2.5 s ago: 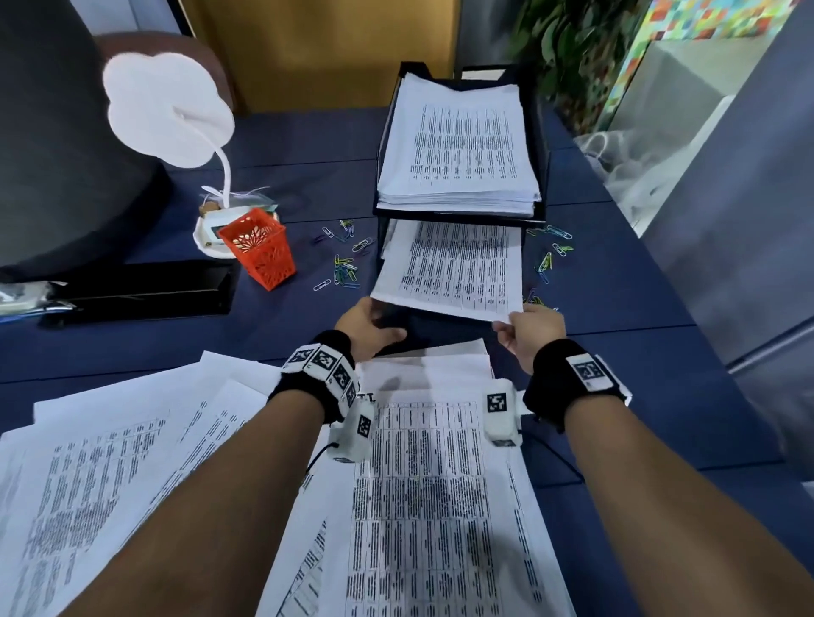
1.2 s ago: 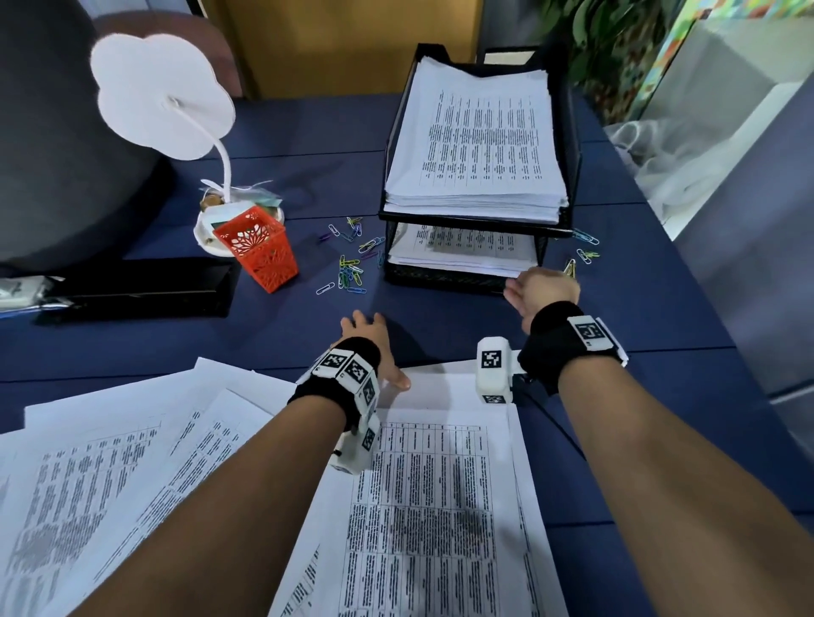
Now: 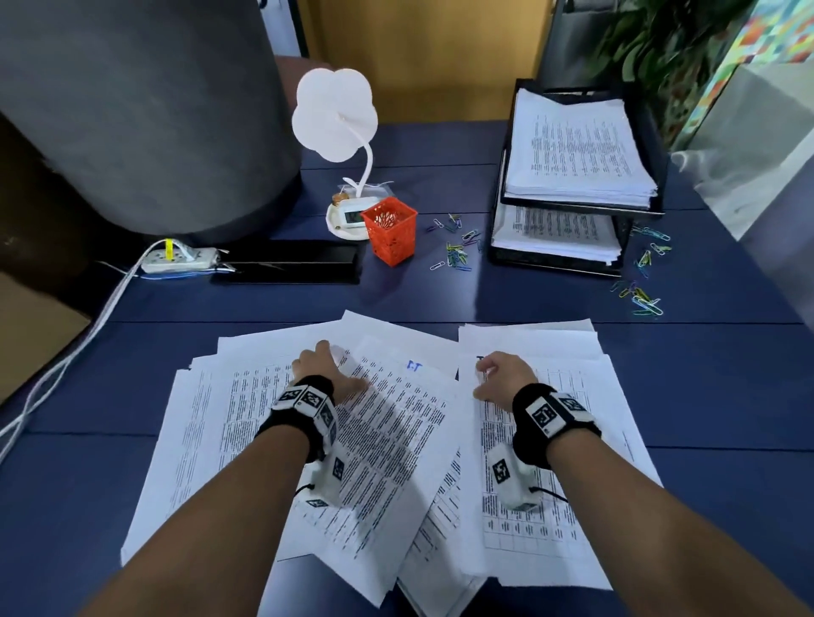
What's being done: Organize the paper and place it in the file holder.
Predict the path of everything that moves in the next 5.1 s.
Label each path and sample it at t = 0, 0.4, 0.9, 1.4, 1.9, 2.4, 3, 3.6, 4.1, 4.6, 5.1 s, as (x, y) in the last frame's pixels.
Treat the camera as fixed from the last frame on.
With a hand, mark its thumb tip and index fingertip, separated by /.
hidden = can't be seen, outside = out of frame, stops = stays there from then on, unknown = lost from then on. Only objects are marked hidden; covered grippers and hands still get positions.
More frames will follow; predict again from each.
printed sheets with blue I.T mark: (375, 452) (373, 450) (366, 435) (379, 280) (402, 264) (402, 254) (486, 310) (537, 265) (556, 247) (561, 230) (559, 232)
left hand: (366, 380)/(322, 348) (364, 387)/(328, 361) (355, 354)/(340, 349) (329, 250)/(314, 233) (355, 263)/(348, 268) (361, 295)/(359, 299) (423, 348)/(413, 345) (462, 312)/(465, 309) (508, 305)/(488, 291) (494, 348)/(464, 299) (495, 348)/(464, 299)
right hand: (478, 391)/(479, 372) (479, 393)/(478, 370) (468, 387)/(480, 368) (453, 294)/(453, 286) (471, 299)/(474, 281) (467, 320)/(465, 316) (534, 377)/(524, 369) (574, 343)/(575, 342) (597, 309)/(606, 299) (602, 256)/(607, 254) (599, 250)/(616, 242)

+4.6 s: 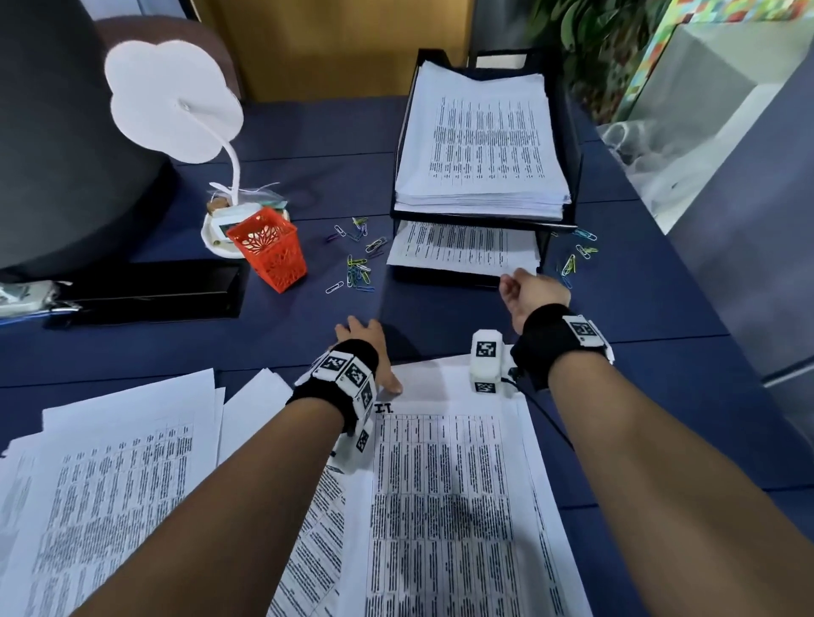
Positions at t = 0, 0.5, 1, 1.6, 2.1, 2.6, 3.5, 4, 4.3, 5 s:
printed sheets with black IT mark: (445, 509) (445, 509) (445, 509) (444, 509) (454, 449) (472, 316) (514, 182) (530, 109) (526, 122) (540, 149)
left hand: (397, 389)/(366, 327) (398, 389)/(366, 327) (393, 380)/(369, 328) (392, 422)/(371, 385) (387, 385)/(369, 358) (379, 314)/(369, 314) (400, 268)/(384, 257) (418, 374)/(385, 330) (413, 406)/(381, 335) (412, 402)/(383, 335)
right hand: (515, 272)/(521, 269) (513, 263)/(534, 251) (504, 356)/(504, 353) (517, 430)/(524, 407) (518, 403)/(521, 404) (534, 313)/(533, 295) (533, 316)/(523, 314) (540, 220)/(536, 220) (546, 192)/(549, 191) (547, 226)/(549, 214)

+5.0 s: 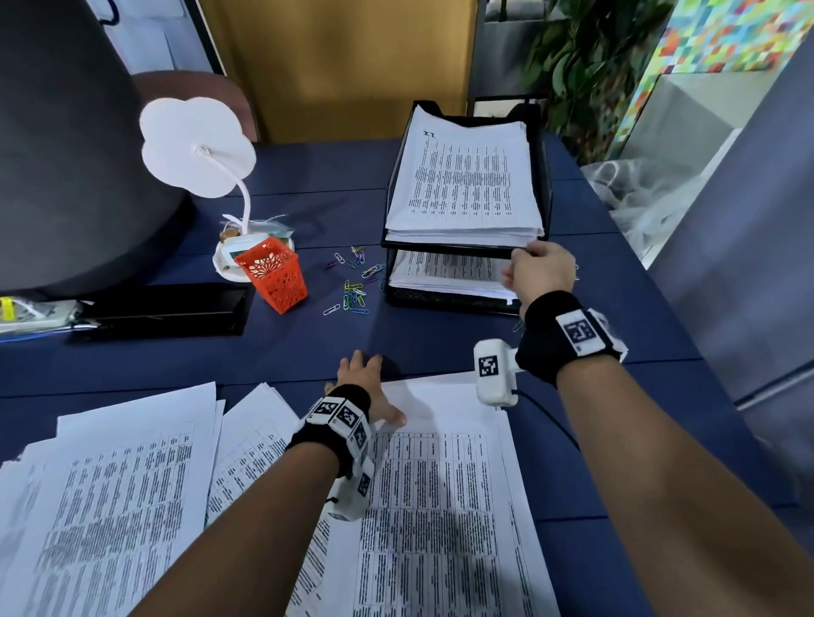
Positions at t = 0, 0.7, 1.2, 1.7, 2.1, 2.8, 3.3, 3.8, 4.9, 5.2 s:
stack of printed sheets: (439, 509) (434, 517) (436, 509) (437, 384) (444, 300) (450, 302) (439, 328) (455, 363) (458, 288) (454, 276)
left hand: (399, 419)/(375, 355) (376, 447)/(351, 384) (384, 427)/(353, 355) (377, 352)/(359, 337) (381, 315)/(360, 293) (380, 322)/(365, 307) (380, 341)/(371, 336) (386, 391)/(376, 382) (420, 386)/(387, 335) (409, 414)/(382, 341)
right hand: (522, 256)/(525, 245) (493, 446)/(499, 422) (488, 454)/(503, 411) (506, 374)/(501, 357) (515, 316)/(523, 309) (515, 345)/(516, 319) (508, 385)/(501, 377) (526, 418)/(512, 406) (506, 329)/(507, 323) (502, 293)/(515, 289)

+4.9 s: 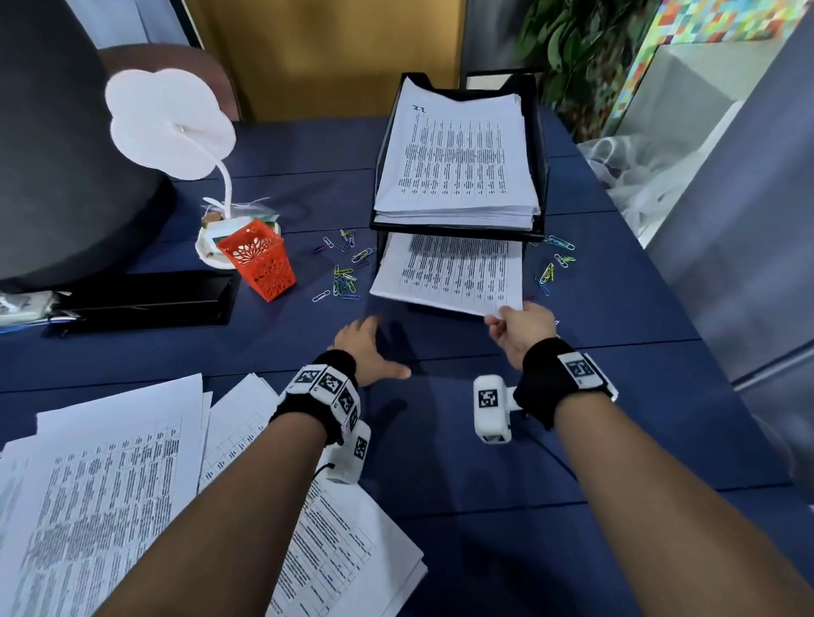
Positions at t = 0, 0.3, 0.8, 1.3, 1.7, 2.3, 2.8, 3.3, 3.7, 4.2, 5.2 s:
stack of printed sheets: (452, 271) (447, 257) (448, 254) (432, 263) stops
stack of printed sheets: (102, 509) (102, 509) (102, 509) (102, 509) (102, 509) (124, 518) (237, 481) (247, 472) (248, 476) (268, 486) (247, 402)
thin stack of printed sheets: (312, 528) (312, 528) (312, 528) (312, 528) (312, 528) (305, 535) (385, 500) (390, 503) (392, 506) (372, 511) (372, 511)
left hand: (414, 372)/(379, 320) (403, 401)/(374, 327) (402, 400)/(374, 328) (368, 384)/(344, 341) (263, 423)/(250, 390) (225, 486)/(178, 422) (264, 426)/(242, 384) (192, 435)/(110, 423) (180, 435)/(98, 435) (207, 437)/(189, 420) (150, 367)/(142, 348)
right hand: (502, 313)/(502, 306) (496, 276)/(510, 270) (503, 264)/(520, 249) (451, 334)/(443, 335) (361, 413)/(366, 407) (297, 467)/(319, 436) (400, 422)/(400, 397) (334, 445)/(357, 407) (316, 456)/(323, 407) (326, 455)/(319, 408) (304, 385)/(308, 386)

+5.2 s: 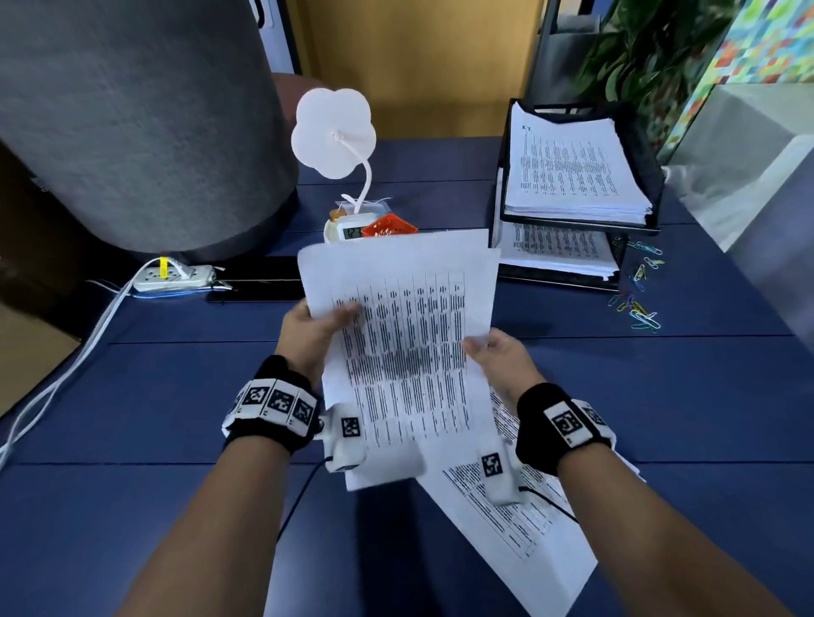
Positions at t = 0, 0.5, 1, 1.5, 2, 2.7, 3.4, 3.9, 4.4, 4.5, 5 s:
stack of printed sheets: (404, 354) (446, 283) (455, 283) (514, 228) (586, 191) (598, 146) (579, 160) stops
thin stack of printed sheets: (515, 490) (515, 490) (515, 490) (515, 490) (515, 490) (515, 490) (515, 490) (515, 490) (515, 490) (498, 462) (500, 461)
left hand: (360, 308)/(352, 294) (385, 276)/(371, 271) (397, 291)/(392, 273) (451, 255)/(436, 243) (497, 264)/(496, 254) (521, 201)/(523, 186) (529, 200)/(518, 208) (509, 254)/(505, 232) (453, 376)/(423, 347) (448, 393)/(406, 359) (439, 395)/(423, 374)
right hand: (461, 340)/(461, 341) (503, 302)/(508, 281) (508, 327)/(509, 307) (551, 332)/(547, 322) (621, 296)/(617, 284) (651, 222)/(642, 209) (645, 198)/(638, 195) (615, 235)/(609, 234) (560, 366)/(555, 363) (553, 384)/(553, 379) (537, 422)/(543, 389)

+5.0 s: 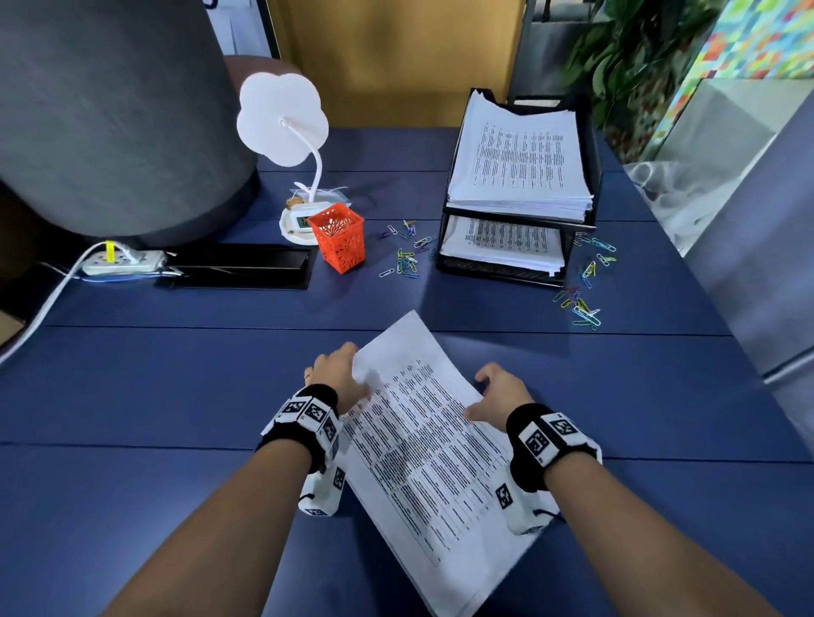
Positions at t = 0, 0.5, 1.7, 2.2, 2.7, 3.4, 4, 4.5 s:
thin stack of printed sheets: (430, 452) (434, 419) (438, 301) (472, 335) (495, 298) (501, 255) (503, 241) (505, 243)
left hand: (370, 386)/(356, 365) (374, 341)/(342, 304) (388, 295)/(382, 288) (421, 336)/(409, 333) (432, 337)/(429, 333) (463, 330)/(435, 294) (446, 355)/(421, 305) (444, 355)/(425, 309)
right hand: (464, 415)/(476, 382) (483, 367)/(481, 371) (506, 327)/(498, 332) (532, 376)/(518, 370) (555, 327)/(541, 320) (547, 295)/(547, 290) (550, 253)/(569, 245) (533, 300)/(534, 291)

